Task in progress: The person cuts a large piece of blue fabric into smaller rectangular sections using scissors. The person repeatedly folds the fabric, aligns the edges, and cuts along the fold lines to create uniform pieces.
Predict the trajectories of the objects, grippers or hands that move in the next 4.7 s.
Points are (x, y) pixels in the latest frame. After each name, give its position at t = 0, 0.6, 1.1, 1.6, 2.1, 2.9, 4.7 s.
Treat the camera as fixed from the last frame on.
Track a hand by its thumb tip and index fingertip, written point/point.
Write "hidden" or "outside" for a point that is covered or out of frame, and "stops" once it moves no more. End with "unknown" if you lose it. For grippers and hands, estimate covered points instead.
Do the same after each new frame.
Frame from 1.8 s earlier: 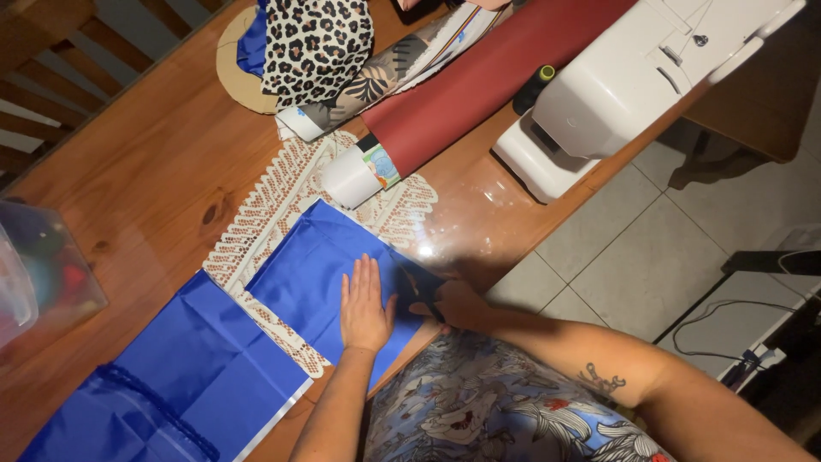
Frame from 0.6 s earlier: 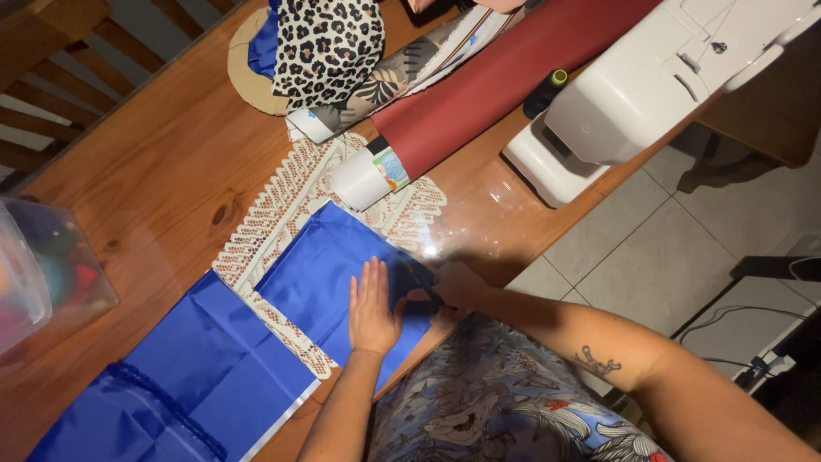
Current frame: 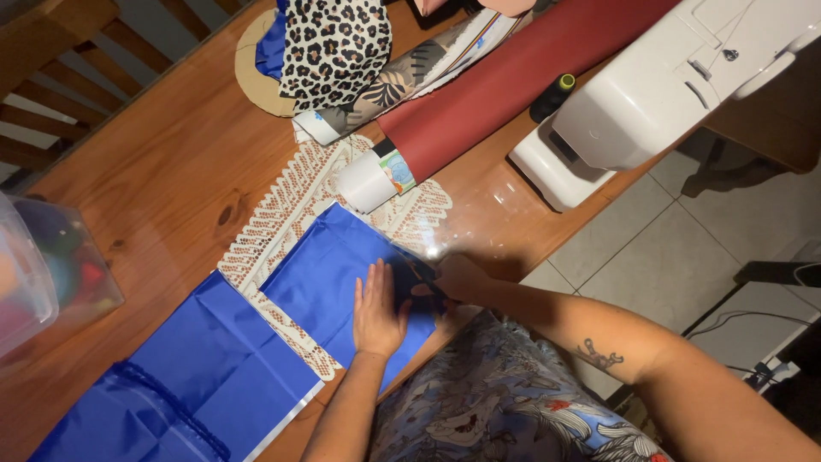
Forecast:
scissors with black and red handles: (426, 278) (425, 280) (430, 281) (424, 277) (412, 259) (402, 247) (490, 264)
blue fabric scrap with white edge: hidden hidden hidden hidden hidden (444, 292) (417, 257)
left hand: (411, 302)/(388, 267) (419, 306)/(408, 277) (445, 320)/(426, 292) (442, 321)/(428, 287) (441, 321)/(429, 280) (441, 322)/(431, 276) (472, 290)/(473, 286)
right hand: (426, 291)/(433, 289) (425, 288)/(435, 299) (426, 296)/(439, 296) (422, 281)/(430, 289) (418, 270)/(422, 275) (391, 259)/(409, 254) (487, 257)/(472, 261)

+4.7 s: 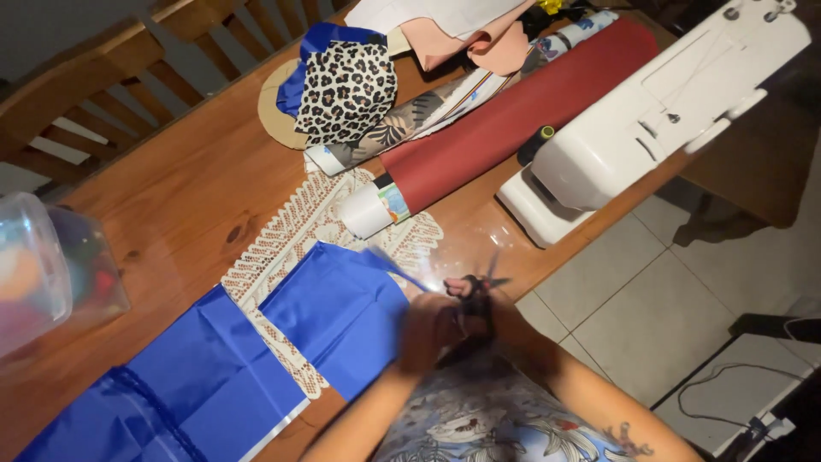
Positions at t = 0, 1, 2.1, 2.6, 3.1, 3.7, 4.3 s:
scissors with black and red handles: (477, 290) (552, 293) (471, 305) (464, 266) (467, 263) (456, 261) (464, 260)
long folded blue fabric: (177, 388) (177, 388) (177, 388) (177, 388) (165, 381) (171, 417) (176, 421)
blue fabric scrap with white edge: (408, 277) (509, 330) hidden hidden hidden hidden hidden
left hand: (457, 311)/(459, 308) (513, 336)/(515, 332) unknown
right hand: (474, 283)/(461, 287) (525, 321)/(531, 308) (469, 327)/(473, 322) (487, 280)/(485, 256) (487, 276)/(486, 256) (470, 280)/(464, 262) (381, 288)/(390, 283)

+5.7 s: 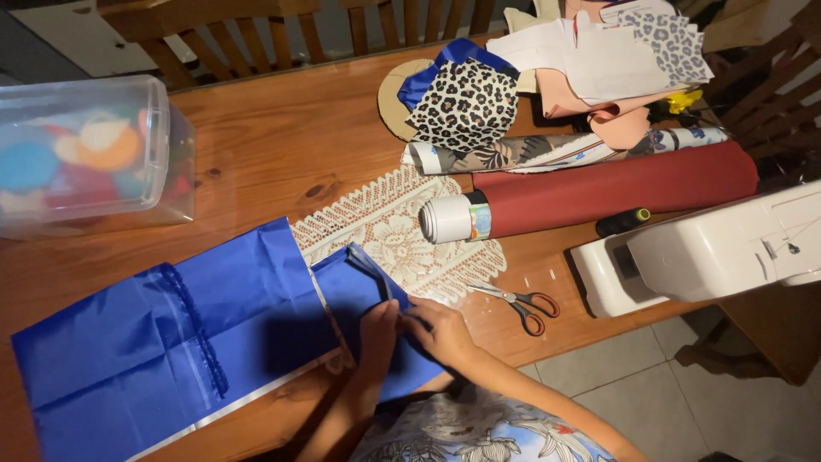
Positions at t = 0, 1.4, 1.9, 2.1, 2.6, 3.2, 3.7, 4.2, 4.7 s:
long folded blue fabric: (180, 340) (180, 340) (180, 340) (180, 348) (233, 329) (203, 353) (219, 349) stops
blue fabric piece with curved edge: (372, 314) (195, 289) (276, 307) (277, 314) (330, 311) (385, 278) (380, 280) (376, 281) (349, 212)
blue fabric piece with curved edge: (410, 359) (493, 118) (497, 109) stops
left hand: (396, 302)/(403, 319) (257, 272)/(256, 269) (216, 331)/(184, 328) (215, 347)/(188, 344) (264, 344)/(239, 331) outside (335, 323)/(314, 309) (362, 323)/(334, 290) (365, 355)/(340, 317)
right hand: (408, 319)/(405, 308) (566, 129)/(565, 110) (322, 276)/(338, 270) (297, 292)/(316, 281) (355, 289)/(363, 285) (405, 251)/(417, 247) (424, 254)/(431, 255) (417, 274)/(430, 247) (405, 198)/(412, 202)

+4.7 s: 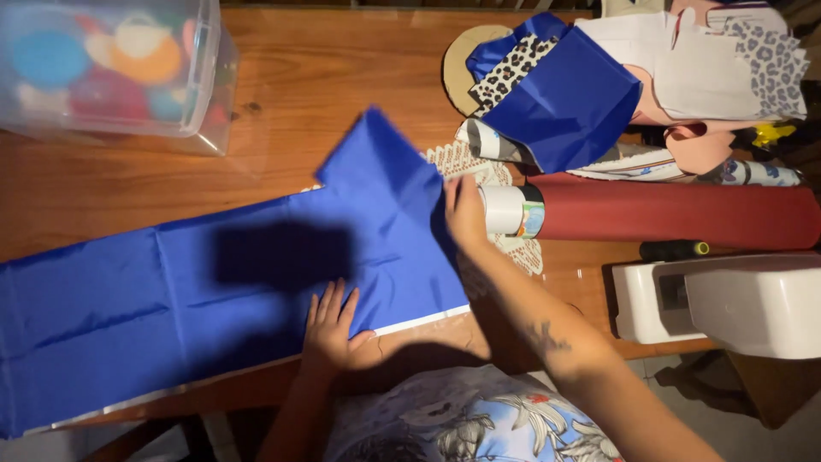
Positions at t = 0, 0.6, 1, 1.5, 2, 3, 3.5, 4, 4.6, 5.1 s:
blue fabric piece with curved edge: (385, 182) (412, 148) (412, 148) (412, 148) (412, 148) (412, 148) (412, 149) (400, 195) (410, 255) (409, 260)
left hand: (374, 332)/(356, 290) (361, 339)/(365, 311) (382, 368)/(383, 338) (349, 422)/(347, 428) (403, 366)/(387, 341) (401, 360)/(387, 341) (402, 350)/(397, 330) (399, 350)/(397, 333) (398, 348)/(389, 346) (399, 344)/(382, 337)
right hand: (450, 180)/(455, 186) (404, 332)/(400, 303) (405, 315)/(398, 304) (408, 319)/(404, 312) (401, 324)/(401, 312) (413, 336)/(410, 327) (441, 225)/(419, 189) (422, 266)/(411, 257) (413, 288)/(405, 265) (384, 263)/(372, 215)

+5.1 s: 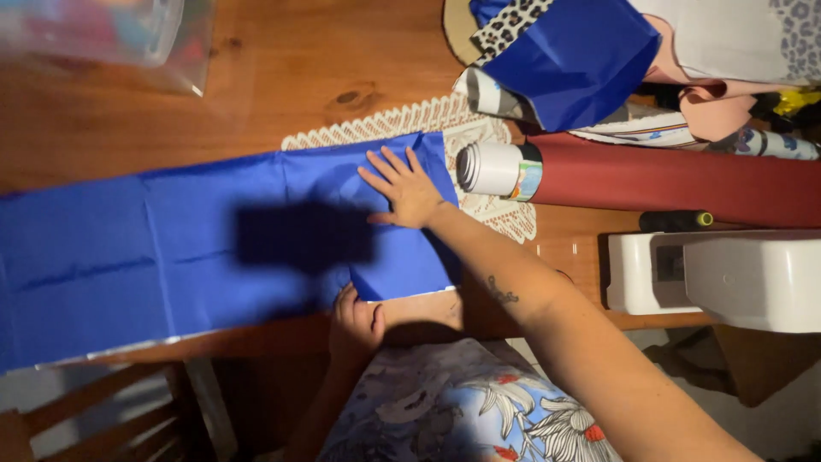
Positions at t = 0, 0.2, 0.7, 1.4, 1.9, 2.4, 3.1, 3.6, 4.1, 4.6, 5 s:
left hand: (380, 306)/(364, 298) (379, 308)/(358, 293) (382, 311)/(376, 290) (380, 312)/(374, 289) (380, 311)/(370, 287) (378, 309)/(368, 286) (381, 309)/(372, 285) (350, 298)/(347, 272) (329, 298)/(321, 272) stops
right hand: (368, 222)/(357, 170) (367, 226)/(356, 173) (357, 194)/(358, 147) (353, 189)/(355, 146) (365, 193)/(368, 157) (413, 263)/(415, 232) (402, 264)/(406, 231) (404, 260)/(408, 226) (404, 259)/(407, 226) (460, 254)/(464, 226) (547, 298)/(556, 279)

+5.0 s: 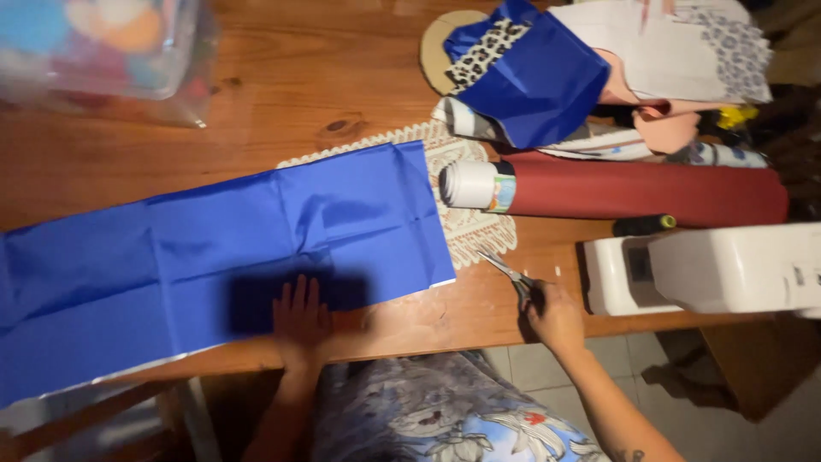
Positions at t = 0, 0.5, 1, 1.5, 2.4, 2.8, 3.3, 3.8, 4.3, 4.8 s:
scissors with black and red handles: (520, 281) (448, 333) (370, 356) (362, 354) (351, 345) (349, 335) (348, 329) (346, 322) (343, 313) (341, 302)
right hand: (529, 303)/(536, 284) (463, 341)/(460, 338) (379, 360)/(370, 392) (367, 360)/(360, 388) (338, 357)/(353, 375) (338, 348)/(352, 364) (355, 350)/(352, 360) (331, 334)/(346, 354) (342, 325)/(340, 343) (341, 312)/(338, 329)

